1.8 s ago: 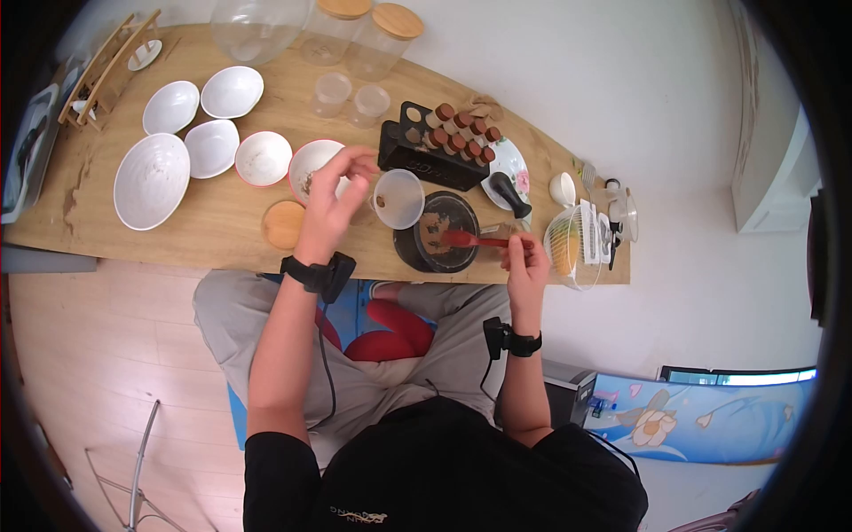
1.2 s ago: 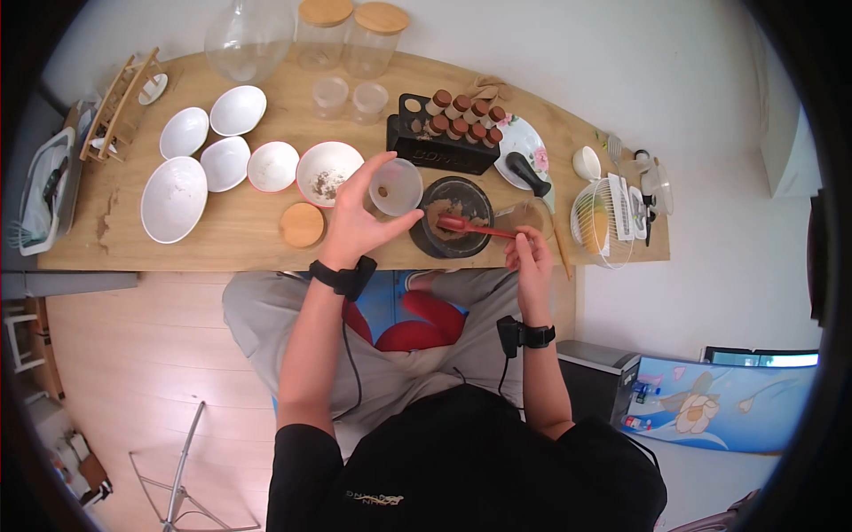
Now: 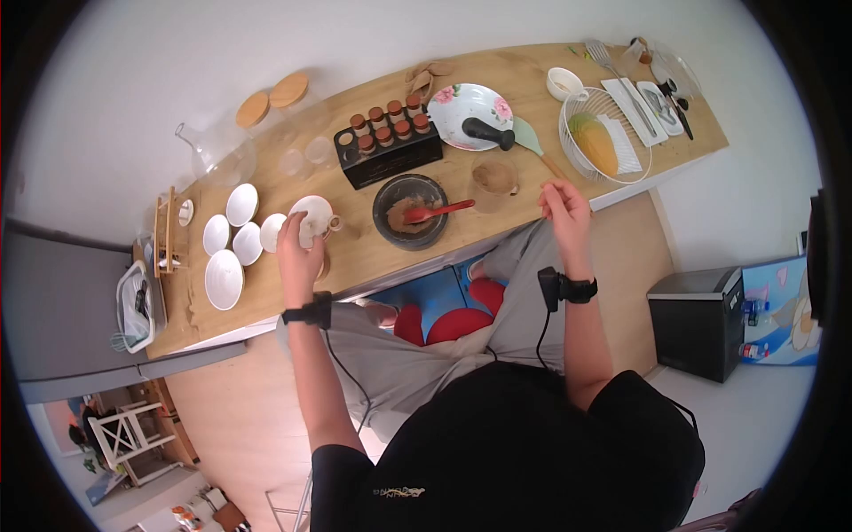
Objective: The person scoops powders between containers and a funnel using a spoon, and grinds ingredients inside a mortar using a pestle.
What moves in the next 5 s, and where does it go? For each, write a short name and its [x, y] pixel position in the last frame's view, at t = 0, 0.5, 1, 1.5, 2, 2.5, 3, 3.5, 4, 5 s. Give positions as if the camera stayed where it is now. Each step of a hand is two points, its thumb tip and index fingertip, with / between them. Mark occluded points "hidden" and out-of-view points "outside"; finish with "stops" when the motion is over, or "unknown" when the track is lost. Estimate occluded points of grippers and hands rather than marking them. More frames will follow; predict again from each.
glass spice jar of brown powder: [342, 227] [339, 230] [346, 231] [408, 318] [413, 342] [425, 348] [428, 337] [426, 335] [426, 332] [450, 333]
brown jar cap: hidden [515, 188] [550, 180] [484, 293] [446, 354] [451, 374] [455, 322] [450, 320] [451, 322] [485, 335]
left hand: [316, 236]/[304, 214] [353, 230]/[330, 225] [355, 227]/[345, 237] [421, 328]/[415, 302] [431, 346]/[413, 322] [428, 358]/[436, 342] [446, 342]/[434, 325] [441, 338]/[428, 319] [443, 335]/[427, 318] [451, 343]/[452, 338]
right hand: [547, 186]/[540, 185] [513, 198]/[512, 179] [538, 187]/[541, 174] [469, 283]/[468, 246] [445, 346]/[425, 317] [461, 359]/[432, 343] [453, 320]/[467, 297] [456, 305]/[458, 288] [454, 307]/[455, 291] [453, 334]/[475, 316]

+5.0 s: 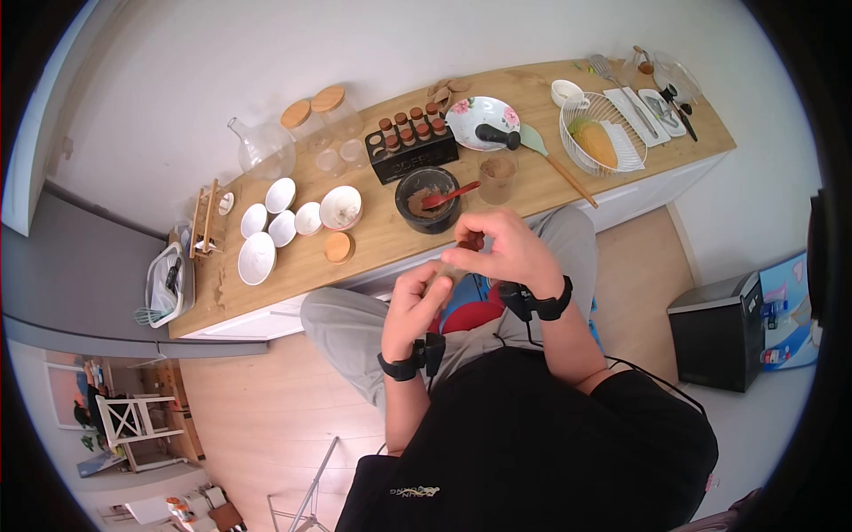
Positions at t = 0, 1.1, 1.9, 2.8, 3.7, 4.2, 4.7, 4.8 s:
glass spice jar of brown powder: [449, 267] [408, 223] [355, 126] [368, 142] [374, 137] stops
brown jar cap: [470, 243] [412, 200] [355, 114] [366, 133] stops
glass spice jar with brown cap: [386, 128] [386, 128] [386, 128] [386, 128] [364, 107] [351, 179] [364, 213] [363, 214]
left hand: [450, 278]/[453, 282] [423, 222]/[418, 221] [370, 124]/[362, 114] [377, 139]/[367, 135] [376, 105]/[364, 105] [365, 178]/[352, 176] [380, 215]/[365, 208] [380, 215]/[365, 207]
right hand: [447, 255]/[469, 248] [475, 208]/[485, 216] [497, 185]/[500, 195] [497, 188]/[500, 197] [508, 189]/[509, 198] [503, 198]/[507, 206] [498, 209]/[503, 215] [495, 211]/[501, 216]

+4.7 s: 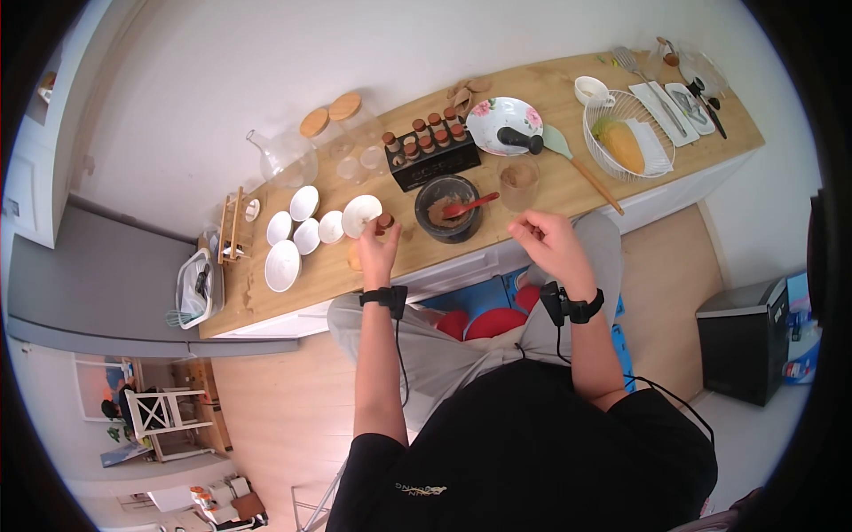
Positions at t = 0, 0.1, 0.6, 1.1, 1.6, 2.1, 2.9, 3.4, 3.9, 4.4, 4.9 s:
red spoon: [470, 205] [470, 205] [470, 205] [468, 205] [539, 155] [539, 164] [545, 165] [540, 153] [458, 194] [537, 152] [534, 168]
left hand: [400, 226]/[385, 219] [400, 226]/[385, 218] [390, 230]/[378, 225] [391, 235]/[367, 225] [416, 228]/[409, 218] [419, 212]/[413, 199] stops
right hand: [513, 227]/[519, 232] [510, 229]/[517, 233] [520, 218]/[526, 225] [475, 194]/[476, 194] [551, 139]/[551, 140] [541, 154]/[546, 153] [565, 148]/[557, 157] [561, 136]/[550, 145] [462, 189]/[465, 187] [547, 133]/[547, 137] [538, 158]/[538, 161]

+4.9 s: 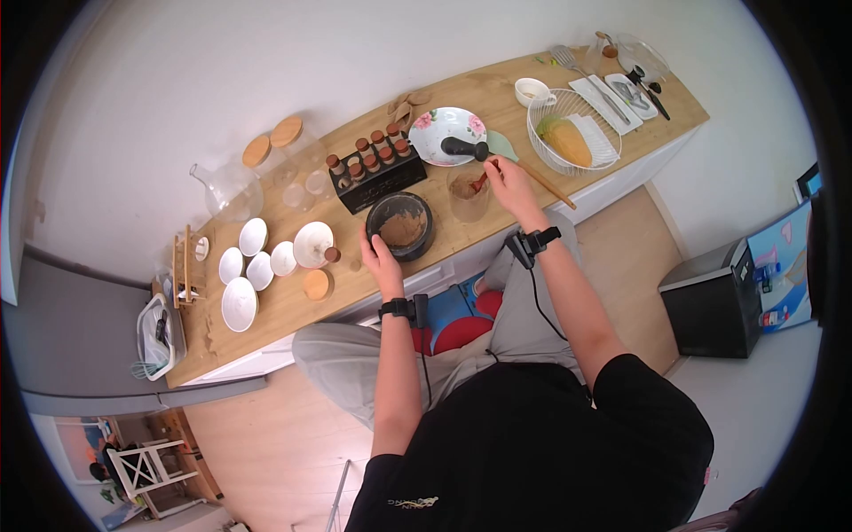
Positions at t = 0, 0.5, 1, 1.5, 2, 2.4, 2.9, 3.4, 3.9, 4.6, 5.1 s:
red spoon: [483, 176] [487, 172] [491, 174] [493, 173] [506, 164] [458, 178] [437, 183] [480, 177] [484, 176] [493, 172] [499, 168]
right hand: [486, 165]/[487, 168] [493, 155]/[492, 161] [509, 155]/[503, 164] [508, 155]/[501, 163] [529, 148]/[521, 157] [481, 153]/[473, 163] [448, 172]/[449, 171] [486, 160]/[488, 164] [497, 158]/[493, 165] [513, 153]/[505, 162] [520, 149]/[512, 157]

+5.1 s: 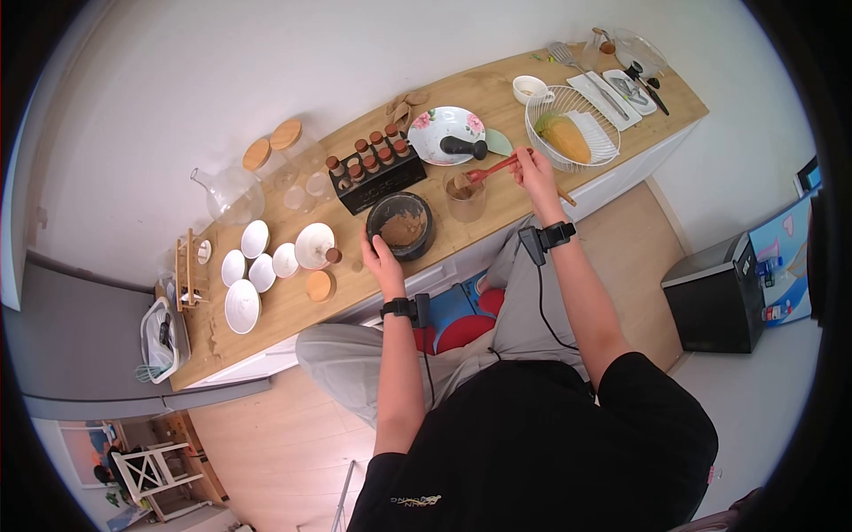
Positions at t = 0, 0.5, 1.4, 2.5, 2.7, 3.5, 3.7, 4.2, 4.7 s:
red spoon: [498, 166] [439, 192] [477, 178] stops
black pestle: [463, 146] [463, 146] [463, 146] [470, 139] [476, 117] [385, 221] [378, 213] hidden hidden
left hand: [375, 235]/[366, 223] [375, 235]/[366, 223] [375, 235]/[366, 223] [375, 237]/[366, 225] [375, 236]/[366, 224] [374, 236]/[367, 223] [374, 237]/[365, 224] [352, 192]/[361, 189] [408, 197]/[405, 196]
right hand: [518, 147]/[511, 155] [450, 172]/[448, 179] [481, 164]/[484, 165] [470, 132]/[477, 131] [484, 108]/[490, 109] [386, 231]/[383, 211] [381, 216]/[385, 197] [371, 235]/[371, 225] [388, 229]/[386, 212]

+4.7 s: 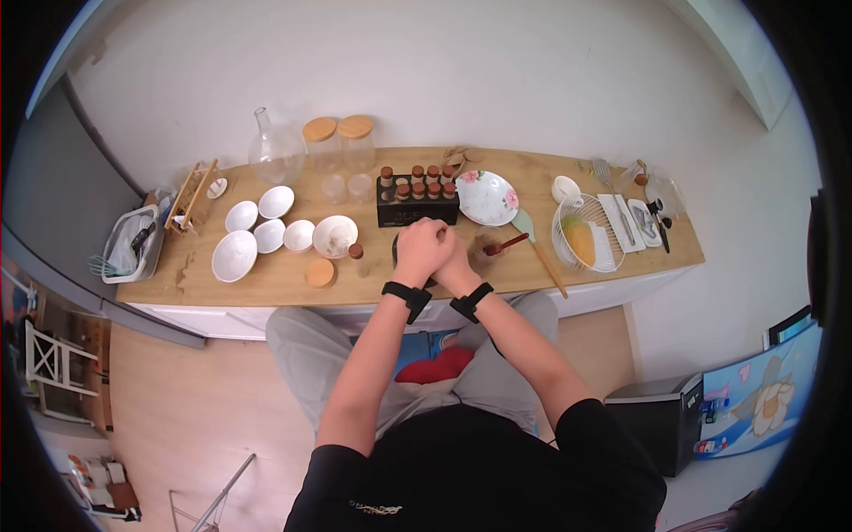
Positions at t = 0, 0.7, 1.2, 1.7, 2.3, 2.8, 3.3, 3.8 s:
black pestle: hidden hidden hidden [432, 250] [432, 249] [424, 244] [410, 236] [406, 252]
left hand: [452, 232]/[447, 230] [443, 234]/[432, 236] [462, 240]/[455, 238] [401, 248]/[396, 236] stops
right hand: [419, 250]/[423, 236] [406, 250]/[410, 235] [417, 251]/[421, 238] [435, 237]/[441, 236] [436, 236]/[441, 234] [424, 227]/[429, 224] [403, 229]/[407, 223] [400, 248]/[405, 242]

